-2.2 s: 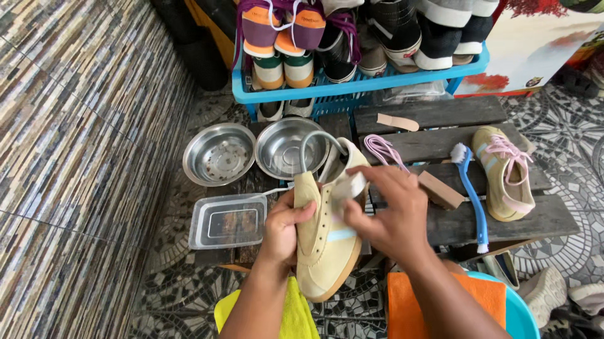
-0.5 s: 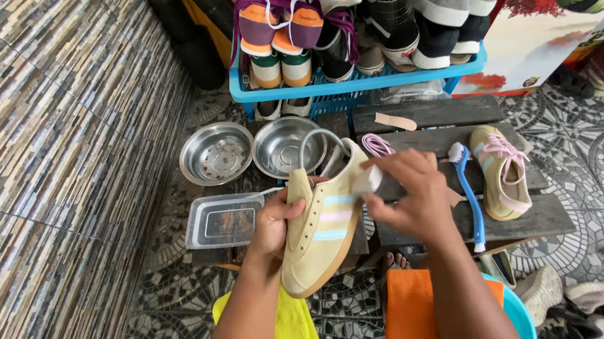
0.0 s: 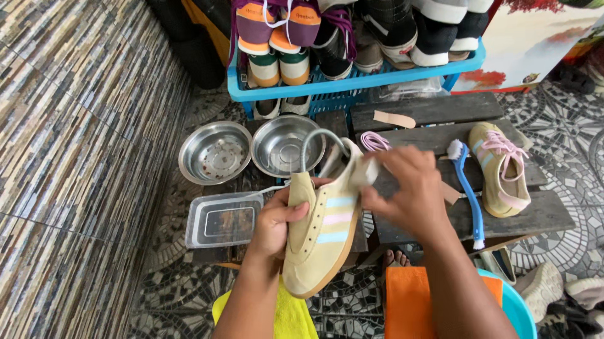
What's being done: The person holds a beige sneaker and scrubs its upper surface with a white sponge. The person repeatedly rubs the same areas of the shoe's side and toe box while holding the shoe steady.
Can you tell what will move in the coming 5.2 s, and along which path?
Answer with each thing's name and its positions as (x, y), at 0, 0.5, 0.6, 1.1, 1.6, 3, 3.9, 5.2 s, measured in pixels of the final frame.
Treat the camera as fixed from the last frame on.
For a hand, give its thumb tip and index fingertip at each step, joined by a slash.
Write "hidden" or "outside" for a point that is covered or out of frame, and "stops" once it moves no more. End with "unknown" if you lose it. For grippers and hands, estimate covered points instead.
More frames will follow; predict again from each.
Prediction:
beige unlaced sneaker with pastel stripes: (323, 222) (315, 216) (314, 217) (310, 214) (312, 215) (322, 222) stops
white sponge block: (364, 171) (366, 167) (381, 151) (384, 154) (374, 164) (361, 164) (358, 166) (362, 159)
left hand: (307, 210)/(332, 179) (296, 204)/(321, 178) (292, 206)/(317, 179) (287, 199)/(301, 188) (290, 199)/(304, 185) (309, 208)/(331, 182) (313, 207)/(334, 182) (309, 199)/(319, 180)
right hand: (361, 190)/(369, 159) (360, 179)/(367, 155) (379, 165)/(384, 142) (378, 168)/(386, 143) (369, 180)/(374, 151) (355, 177)/(368, 149) (354, 180)/(364, 154) (354, 174)/(369, 151)

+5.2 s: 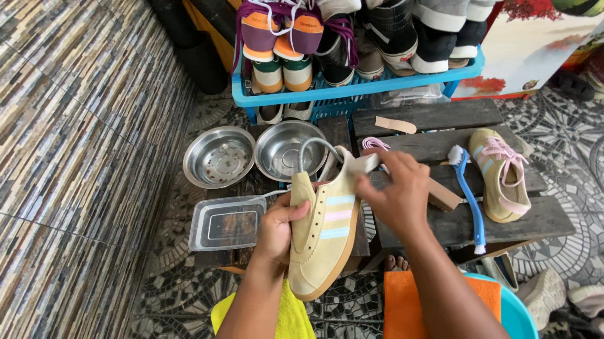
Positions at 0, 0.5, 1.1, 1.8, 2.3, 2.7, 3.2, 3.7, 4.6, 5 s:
white sponge block: (363, 164) (368, 162) (359, 173) (357, 170) (371, 162) (370, 162) (352, 177) (343, 187) (352, 172) (342, 187)
right hand: (355, 179)/(371, 156) (358, 176)/(372, 152) (353, 185)/(366, 160) (349, 184)/(362, 158) (368, 178)/(378, 151) (363, 175)/(374, 150) (346, 188)/(357, 164) (336, 200)/(347, 172) (348, 185)/(359, 159) (334, 200)/(343, 170)

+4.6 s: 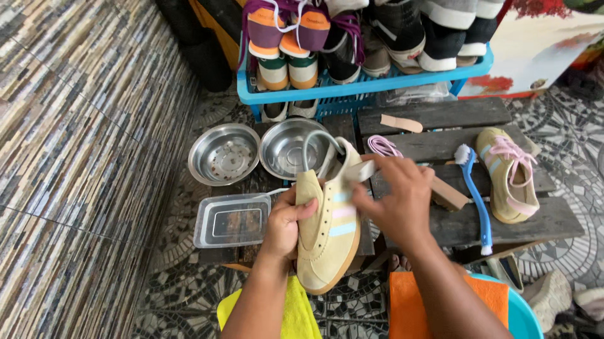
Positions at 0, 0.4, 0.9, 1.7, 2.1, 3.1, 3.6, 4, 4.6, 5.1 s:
white sponge block: (359, 171) (349, 186) (355, 181) (344, 186) (343, 186) (386, 159) (361, 171) (353, 176) (355, 176) (378, 168)
right hand: (354, 185)/(366, 159) (341, 200)/(350, 170) (355, 193)/(360, 165) (337, 199)/(345, 170) (337, 199)/(348, 169) (381, 172)/(393, 141) (354, 183)/(366, 157) (348, 189)/(358, 165) (354, 188)/(362, 161) (375, 182)/(385, 154)

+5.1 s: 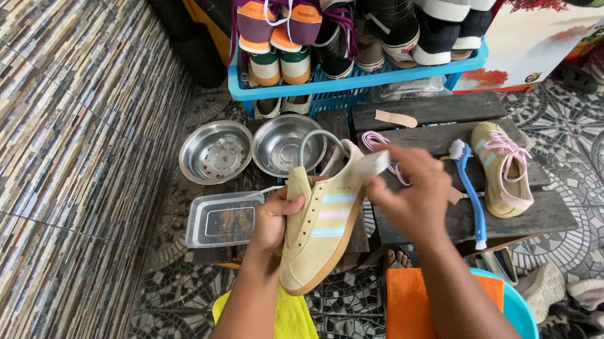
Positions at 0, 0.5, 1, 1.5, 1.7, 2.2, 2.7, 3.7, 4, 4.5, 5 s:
white sponge block: (371, 165) (362, 170) (376, 157) (356, 175) (370, 155) (368, 154) (359, 165) (338, 185) (366, 150) (366, 155) (351, 172)
left hand: (305, 203)/(328, 178) (304, 206)/(324, 181) (305, 208)/(324, 185) (302, 209)/(321, 187) (306, 207)/(323, 188) (308, 206)/(323, 190) (309, 205)/(322, 187) (305, 204)/(326, 176) stops
right hand: (369, 179)/(378, 150) (356, 184)/(370, 155) (371, 170)/(383, 143) (350, 187)/(359, 158) (362, 170)/(376, 142) (360, 169)/(373, 143) (355, 179)/(367, 151) (333, 200)/(341, 169) (362, 164)/(373, 137) (359, 169)/(374, 141) (352, 189)/(357, 161)

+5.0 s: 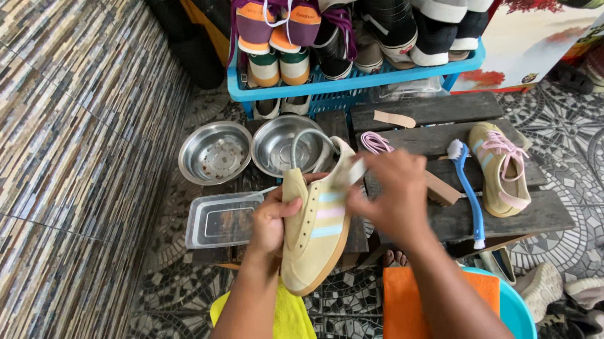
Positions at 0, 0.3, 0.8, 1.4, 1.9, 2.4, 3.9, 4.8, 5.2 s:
white sponge block: (350, 172) (373, 153) (392, 144) (365, 170) (366, 170) (375, 150) (365, 160) (394, 143) (389, 148)
left hand: (301, 206)/(327, 175) (304, 209)/(329, 179) (289, 212)/(325, 177) (291, 214)/(324, 182) (289, 208)/(321, 173) (296, 200)/(313, 181) (296, 214)/(331, 180) stops
right hand: (352, 190)/(357, 162) (366, 166)/(381, 144) (389, 155)/(399, 133) (361, 185)/(373, 155) (359, 184)/(369, 154) (368, 163)/(380, 138) (363, 172)/(374, 145) (387, 150)/(388, 133) (403, 145)/(390, 137)

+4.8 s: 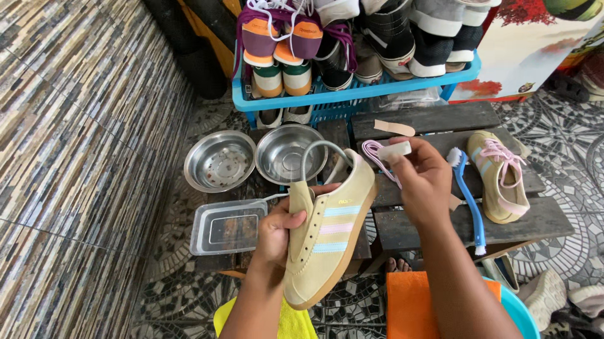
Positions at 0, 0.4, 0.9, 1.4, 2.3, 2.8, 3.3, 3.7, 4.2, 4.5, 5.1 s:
white sponge block: (394, 151) (390, 155) (389, 154) (360, 169) (361, 164) (349, 172) (364, 154) (360, 162) (333, 192) (341, 185) (346, 186)
left hand: (302, 220)/(334, 187) (299, 218)/(331, 186) (299, 216)/(331, 186) (308, 217)/(338, 183) (304, 213)/(333, 183) (307, 208)/(331, 179) (306, 214)/(331, 181) (308, 211)/(332, 182) (306, 210)/(326, 183) (311, 209)/(335, 174) (307, 208)/(323, 189)
right hand: (387, 158)/(389, 141) (403, 153)/(391, 145) (404, 148)/(392, 142) (357, 178)/(367, 152) (356, 172)/(367, 148) (346, 182)/(351, 154) (362, 161)/(365, 136) (355, 171)/(362, 146) (328, 202)/(330, 174) (340, 197)/(342, 174) (342, 200)/(348, 168)

